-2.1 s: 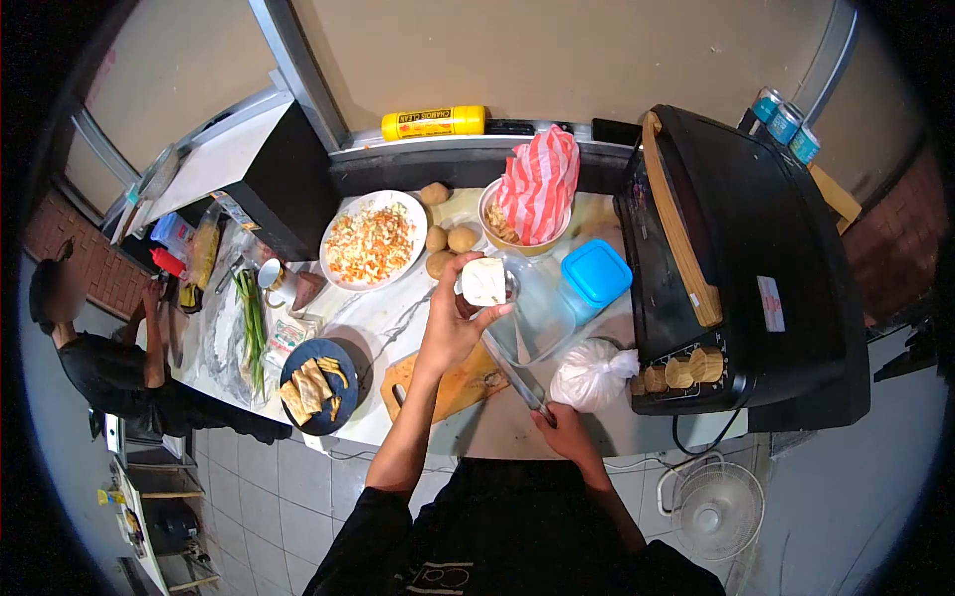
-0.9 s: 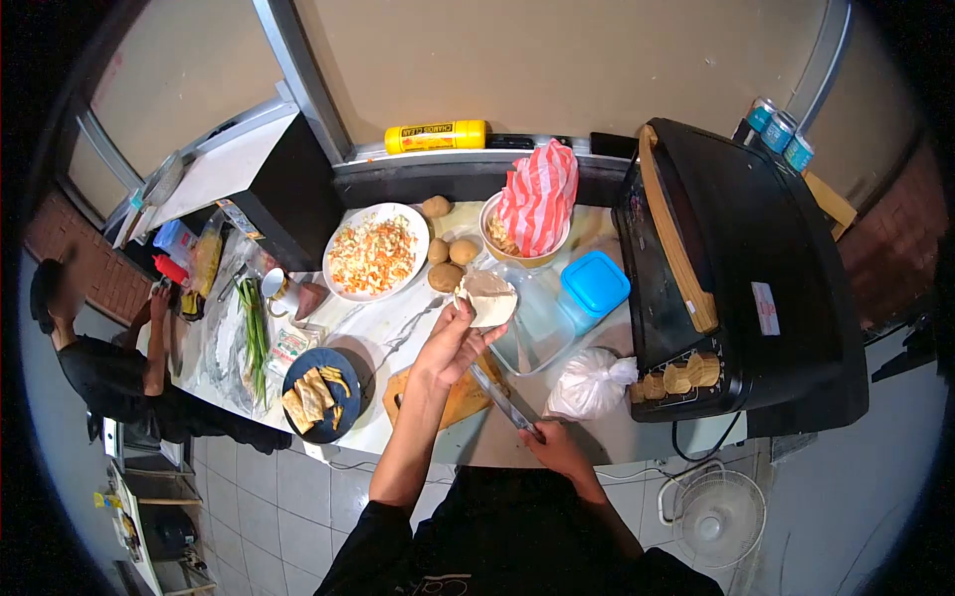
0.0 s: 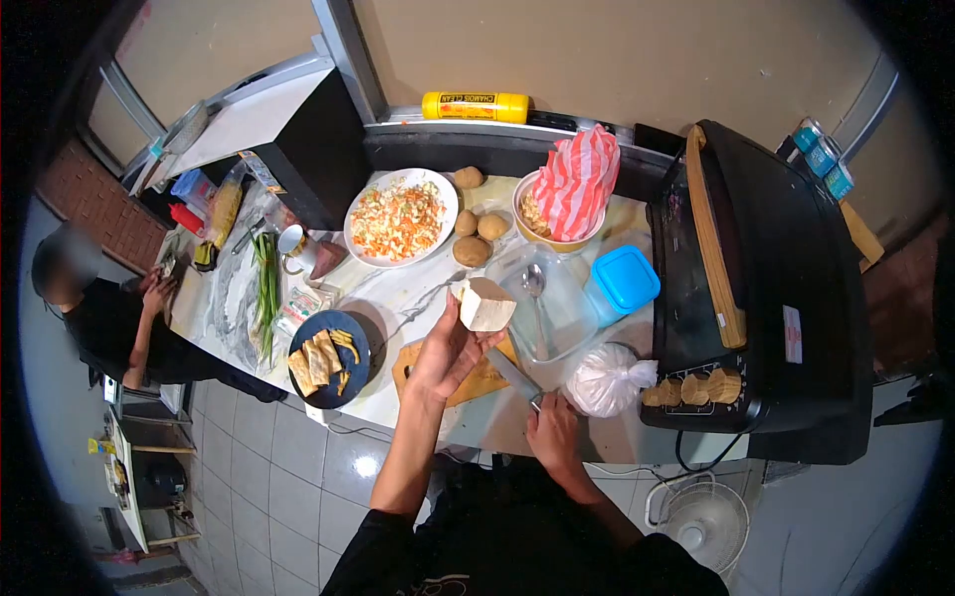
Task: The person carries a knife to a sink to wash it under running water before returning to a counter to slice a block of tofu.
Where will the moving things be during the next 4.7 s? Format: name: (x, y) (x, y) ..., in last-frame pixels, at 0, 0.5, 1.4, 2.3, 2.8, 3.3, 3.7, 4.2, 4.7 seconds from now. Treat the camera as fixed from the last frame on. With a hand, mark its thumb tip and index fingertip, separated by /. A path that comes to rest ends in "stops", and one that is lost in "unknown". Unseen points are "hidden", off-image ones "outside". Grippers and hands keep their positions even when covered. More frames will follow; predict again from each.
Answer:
white tofu block: (486, 305) (490, 313) (498, 313) (490, 312) (485, 315) (468, 313) (469, 327) (460, 350) (447, 357)
kitchen knife: (518, 378) (505, 375) (490, 390) (490, 390) (490, 390) (490, 390) (490, 390) (490, 390) (481, 379)
left hand: (450, 294)/(486, 288) (462, 299)/(493, 301) (483, 309)/(508, 307) (480, 325)/(484, 299) (490, 336)/(472, 295) (475, 333)/(449, 294) (466, 333)/(460, 314) (465, 359)/(452, 334) (453, 366)/(435, 341)
right hand: (532, 412)/(544, 405) (518, 401)/(531, 393) (486, 373)/(517, 324) (550, 367)/(564, 371) (532, 378)/(541, 365) (525, 389)/(532, 386) (515, 408)/(517, 377) (523, 412)/(529, 391) (527, 407)/(531, 395)

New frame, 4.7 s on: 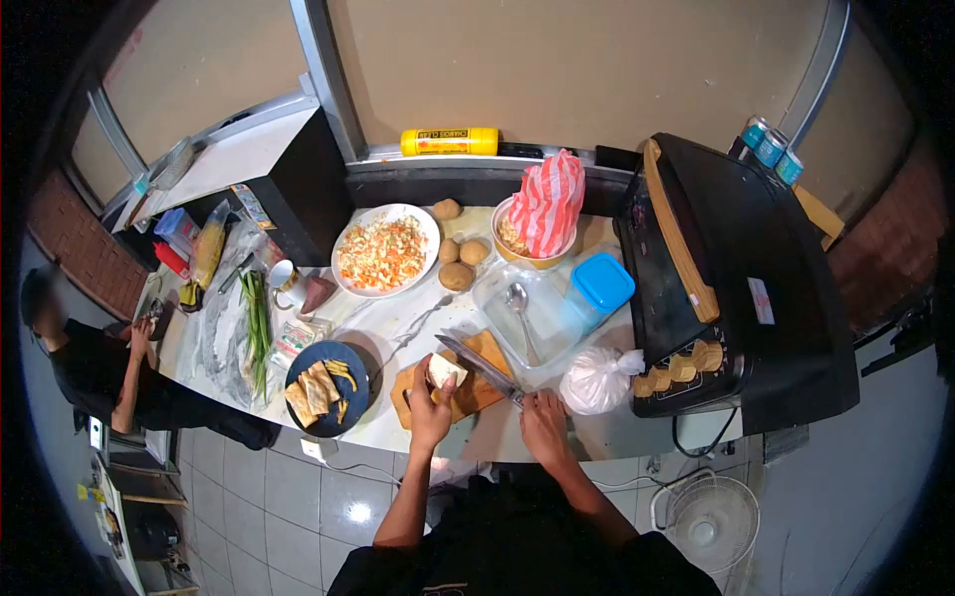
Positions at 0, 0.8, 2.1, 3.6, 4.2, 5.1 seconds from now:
left hand: (453, 379)/(433, 358) (452, 388)/(435, 365) (456, 385)/(441, 358) (455, 384)/(439, 357) (465, 393)/(451, 364) (469, 398)/(448, 365)
right hand: (526, 413)/(528, 402) (514, 418)/(525, 411) (509, 399)/(520, 409) (533, 410)/(536, 432) (520, 423)/(532, 437) (526, 417)/(532, 436)

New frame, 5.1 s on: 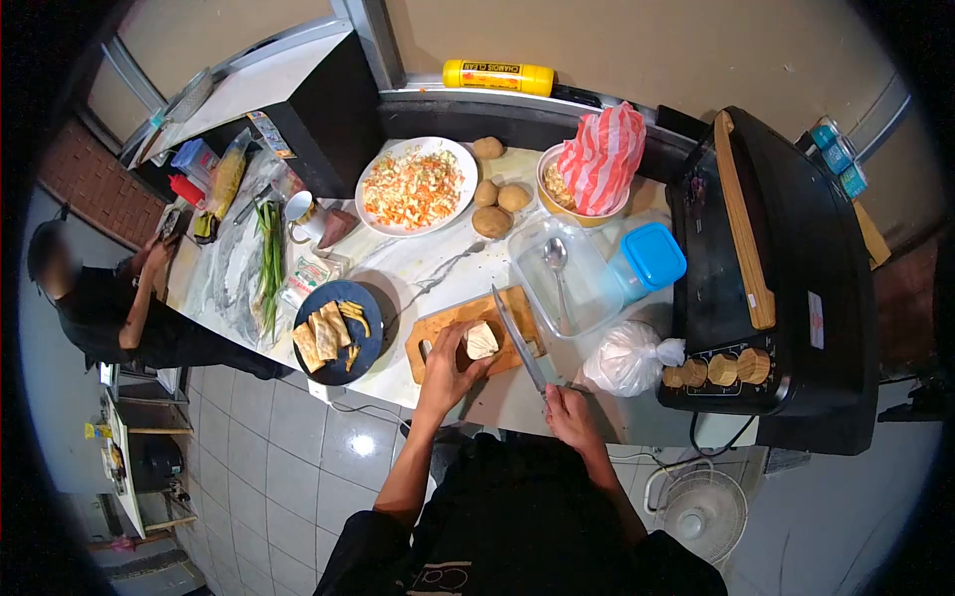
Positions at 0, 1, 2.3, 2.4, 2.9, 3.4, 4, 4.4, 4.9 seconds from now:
kitchen knife: (522, 347) (519, 351) (509, 336) (509, 336) (497, 344) stops
right hand: (547, 388)/(551, 409) (550, 387)/(545, 413) (537, 378)/(536, 409) (535, 379)/(534, 409) (525, 384)/(529, 413) (519, 388)/(523, 415) (515, 390)/(520, 412) (512, 393)/(520, 409) (519, 389)/(527, 410)

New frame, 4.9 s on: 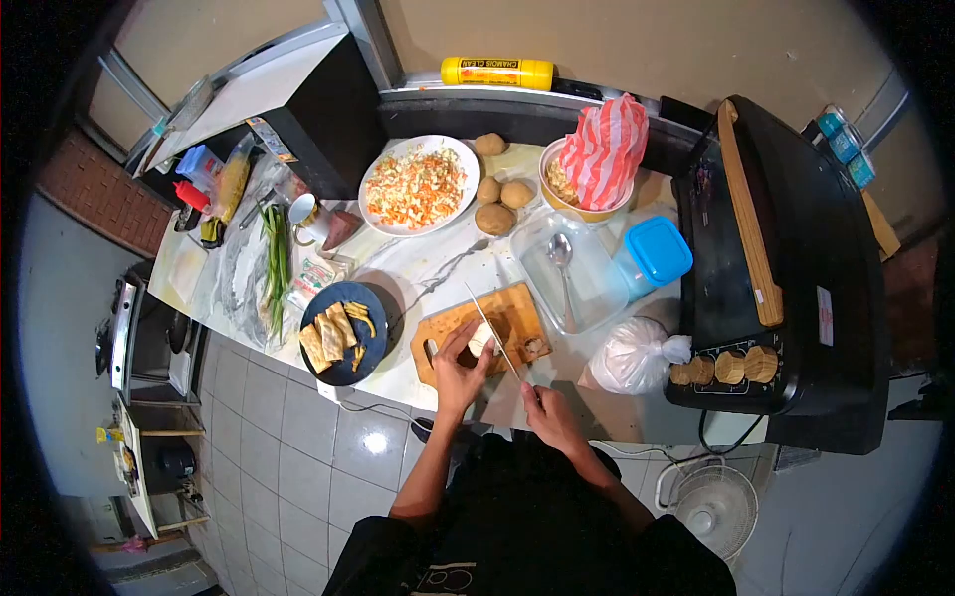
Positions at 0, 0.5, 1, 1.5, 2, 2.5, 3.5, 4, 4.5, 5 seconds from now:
right hand: (523, 387)/(532, 408) (529, 384)/(534, 414) (524, 387)/(531, 414) (518, 391)/(527, 412) (518, 391)/(526, 410) (521, 389)/(526, 407) (516, 381)/(522, 403) (513, 376)/(518, 397) stops

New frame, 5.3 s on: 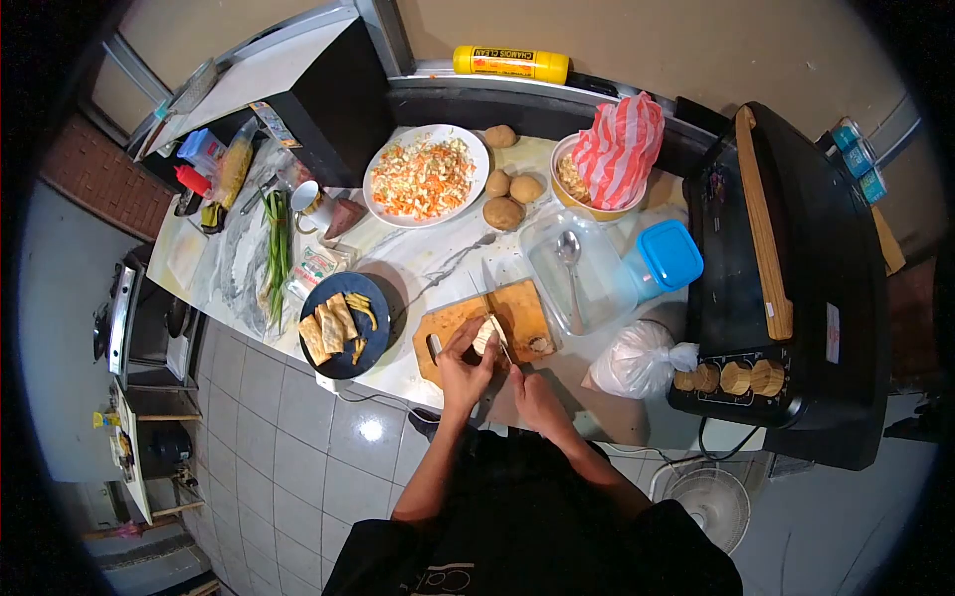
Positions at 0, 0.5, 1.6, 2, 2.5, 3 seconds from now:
white tofu block: (485, 337) (484, 339) (509, 347) (520, 350) stops
kitchen knife: (498, 335) (501, 335) (506, 326) (516, 317) (524, 318) (535, 338)
thin tofu slice: (498, 328) (498, 328) (506, 312) (509, 306) (514, 310) (555, 282)
left hand: (493, 337)/(483, 321) (494, 338)/(483, 323) (509, 341)/(495, 313) (510, 317)/(490, 296) (512, 319)/(503, 307) (538, 293)/(546, 281)
right hand: (512, 367)/(522, 395) (513, 366)/(523, 404) (520, 372)/(535, 383) (529, 366)/(546, 374) (538, 368)/(555, 370) (537, 376)/(556, 374)

